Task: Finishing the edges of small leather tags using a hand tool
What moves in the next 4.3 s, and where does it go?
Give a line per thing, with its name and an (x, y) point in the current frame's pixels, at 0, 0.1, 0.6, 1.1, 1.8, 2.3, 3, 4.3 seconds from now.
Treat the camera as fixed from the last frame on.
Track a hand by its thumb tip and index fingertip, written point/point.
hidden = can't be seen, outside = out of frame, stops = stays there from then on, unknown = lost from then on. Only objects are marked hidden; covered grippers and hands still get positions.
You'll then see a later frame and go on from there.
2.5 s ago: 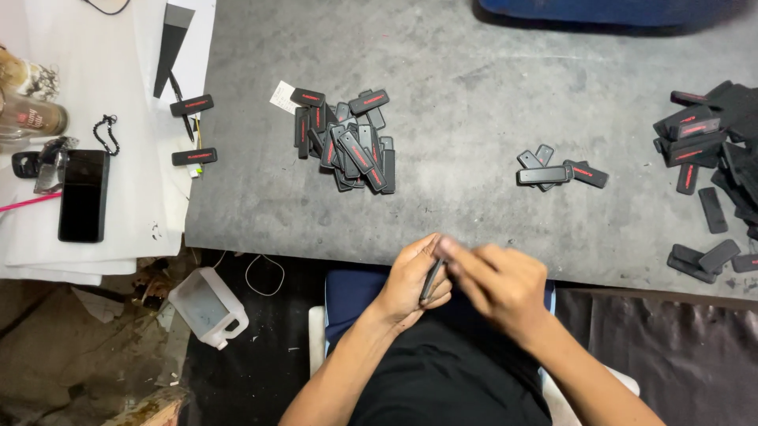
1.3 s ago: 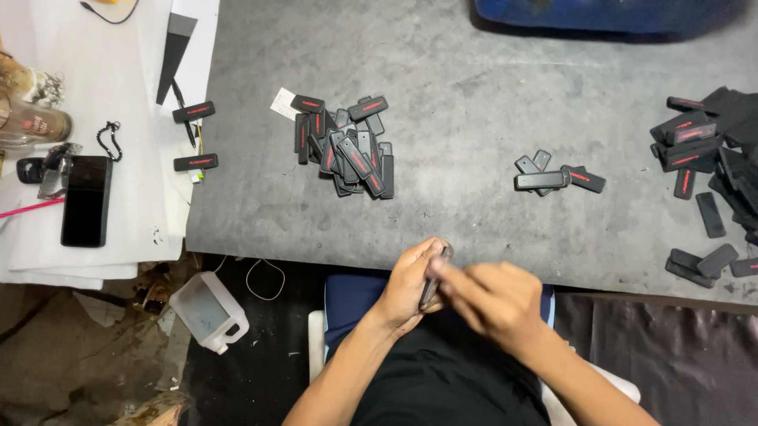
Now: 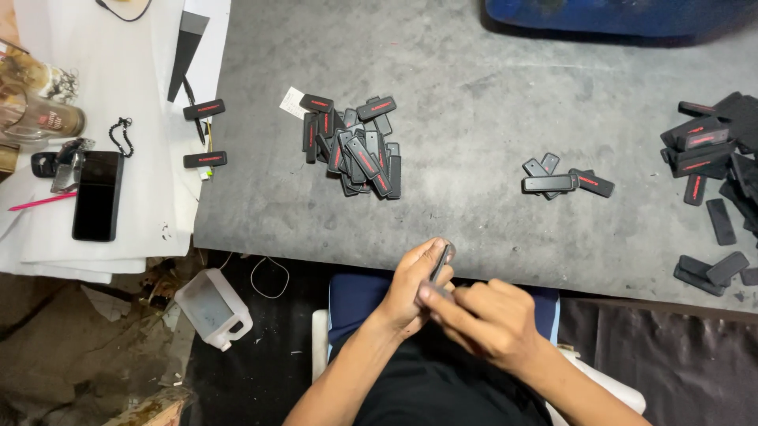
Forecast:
black leather tag: (438, 270) (435, 279) (438, 281) (432, 287) (429, 289) (431, 275) (432, 295) (429, 268)
reddish-brown sandpaper strip: (437, 292) (441, 281) (445, 289) (450, 268) (451, 267) (483, 266) (479, 228) (462, 272)
left hand: (442, 240)/(446, 264) (441, 243)/(446, 265) (447, 248)/(447, 272) (444, 247)/(452, 266) (443, 248)/(447, 271) (436, 238)/(441, 261) (442, 252)/(451, 274) (447, 266)/(445, 264)
right hand: (442, 314)/(427, 291) (446, 301)/(433, 278) (446, 309)/(434, 289) (450, 292)/(444, 267) (448, 292)/(443, 266) (464, 294)/(482, 244) (443, 264)/(482, 196) (477, 287)/(465, 261)

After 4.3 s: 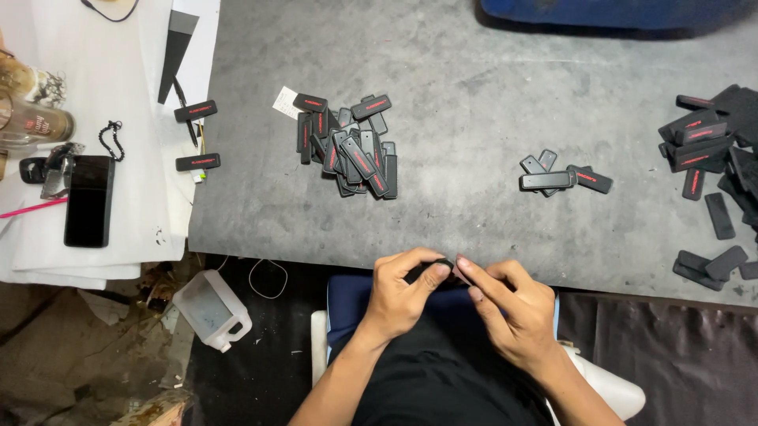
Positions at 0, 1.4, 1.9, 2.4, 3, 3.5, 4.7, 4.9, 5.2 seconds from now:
black leather tag: (429, 270) (430, 272) (426, 269) (430, 274) (431, 281) (415, 260) (437, 271) (433, 282) (436, 286)
reddish-brown sandpaper strip: (462, 273) (460, 273) (459, 274) (459, 273) (486, 271) (449, 292) (439, 292) (460, 250) (460, 249)
left hand: (446, 267)/(444, 265) (452, 272)/(452, 270) (442, 265)/(443, 269) (455, 276)/(455, 278) (455, 285)/(447, 278) (404, 230)/(416, 263) (440, 242)/(433, 272) (439, 242)/(434, 278) (444, 242)/(438, 280)
right hand: (477, 288)/(464, 262) (475, 289)/(462, 264) (471, 291)/(460, 265) (471, 291)/(460, 264) (462, 283)/(473, 234) (437, 305)/(447, 267) (448, 316)/(427, 291) (466, 267)/(456, 247) (464, 272)/(453, 250)

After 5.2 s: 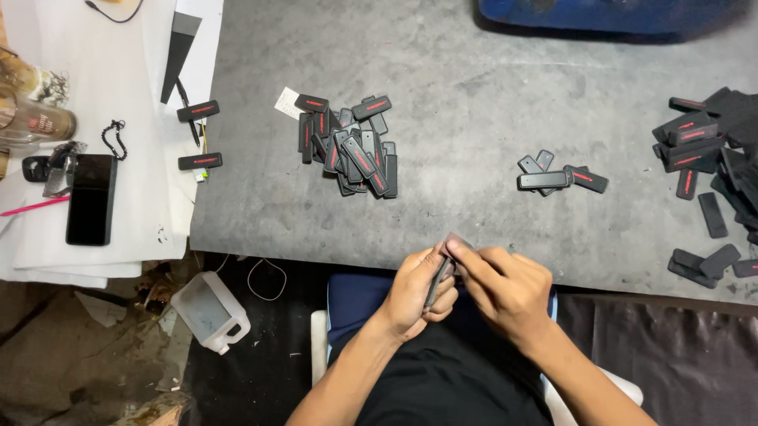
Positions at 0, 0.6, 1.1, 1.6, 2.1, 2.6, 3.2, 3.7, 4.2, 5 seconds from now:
black leather tag: (436, 283) (435, 281) (433, 279) (435, 272) (436, 277) (437, 275) (433, 269) (434, 271) (440, 277) (422, 265)
reddish-brown sandpaper strip: (459, 246) (459, 248) (447, 273) (431, 298) (484, 239) (458, 272) (460, 272) (457, 272) (456, 271) (425, 290)
left hand: (444, 240)/(438, 277) (441, 240)/(438, 273) (439, 242)/(431, 271) (440, 243)/(427, 274) (437, 253)/(452, 275) (457, 279)/(456, 287) (447, 270)/(451, 274) (455, 273)/(458, 277) (463, 280)/(457, 290) (421, 243)/(424, 271)
right hand: (464, 269)/(453, 247) (462, 266)/(454, 244) (458, 296)/(440, 270) (440, 316)/(421, 300) (494, 249)/(479, 229) (474, 286)/(463, 264) (476, 288)/(463, 266) (473, 287)/(462, 264) (472, 286)/(461, 263) (432, 316)/(415, 289)

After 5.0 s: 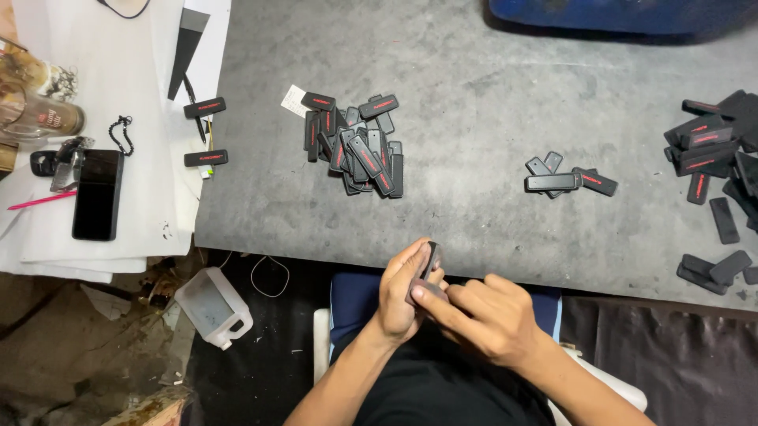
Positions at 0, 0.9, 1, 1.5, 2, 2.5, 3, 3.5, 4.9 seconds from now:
black leather tag: (426, 266) (451, 261) (449, 262) (450, 260) (447, 262) (441, 257) (371, 165) stops
black leather tag: (550, 182) (550, 182) (550, 182) (550, 182) (550, 182) (550, 182) (550, 182) (547, 182) (441, 258)
reddish-brown sandpaper strip: (430, 292) (490, 240) (489, 241) (496, 253) (473, 252) (466, 251) (431, 187) (561, 199) (467, 243)
left hand: (426, 244)/(429, 272) (453, 257)/(451, 251) (456, 264)/(453, 254) (452, 255)/(444, 258) (459, 277)/(452, 256) (399, 230)/(398, 227) (376, 218)/(392, 233) (429, 236)/(434, 236) (442, 229)/(456, 243)
right hand: (436, 319)/(419, 291) (472, 248)/(474, 231) (467, 251)/(472, 235) (468, 258)/(476, 241) (461, 277)/(453, 250) (453, 274)/(448, 247) (424, 197)/(422, 191) (548, 199)/(553, 187) (470, 258)/(462, 231)

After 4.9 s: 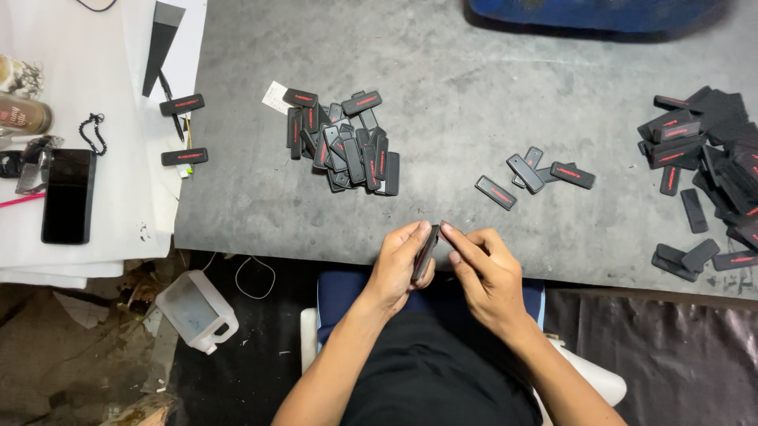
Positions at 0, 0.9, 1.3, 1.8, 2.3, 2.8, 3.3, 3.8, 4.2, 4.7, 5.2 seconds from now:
black leather tag: (425, 253) (423, 268) (423, 257) (417, 267) (421, 263) (423, 255) (424, 272) (423, 259) (419, 267) (420, 272) (417, 254)
reddish-brown sandpaper strip: (451, 238) (456, 247) (422, 285) (451, 246) (436, 265) (428, 276) (456, 243) (425, 281) (435, 262) (453, 247) (418, 283)
left hand: (426, 225)/(441, 238) (433, 233)/(440, 252) (430, 231)/(436, 251) (430, 232)/(435, 251) (429, 233)/(431, 257) (429, 230)/(432, 251) (436, 233)/(442, 254) (429, 232)/(423, 258) (426, 232)/(425, 259) (431, 231)/(431, 253) (423, 224)/(425, 248)
right hand: (455, 253)/(446, 226) (452, 262)/(441, 239) (426, 303)/(405, 288) (448, 256)/(433, 236) (444, 275)/(420, 262) (433, 290)/(411, 272) (455, 253)/(439, 235) (436, 296)/(413, 278) (445, 275)/(422, 258) (455, 258)/(436, 236) (427, 304)/(406, 285)

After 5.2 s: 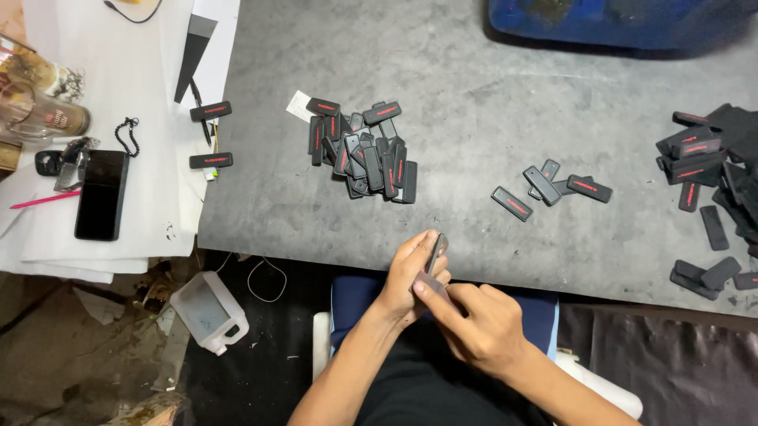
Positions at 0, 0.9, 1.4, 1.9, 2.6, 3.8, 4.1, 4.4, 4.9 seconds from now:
black leather tag: (432, 259) (435, 267) (439, 266) (435, 261) (441, 272) (437, 271) (421, 252) (432, 259) (447, 270)
reddish-brown sandpaper strip: (432, 288) (480, 227) (460, 252) (459, 257) (456, 259) (466, 261) (459, 275) (464, 262) (489, 254)
left hand: (437, 231)/(438, 254) (428, 236)/(441, 248) (459, 263)/(457, 276) (450, 258)/(455, 260) (461, 272)/(464, 275) (454, 267)/(458, 273) (419, 245)/(423, 260) (434, 255)/(441, 262) (460, 276)/(456, 263)
right hand: (441, 309)/(420, 289) (488, 238)/(472, 216) (471, 270)/(461, 245) (471, 278)/(463, 251) (470, 278)/(460, 253) (471, 281)/(461, 257) (471, 293)/(458, 271) (458, 279)/(452, 255) (464, 262)/(479, 219)

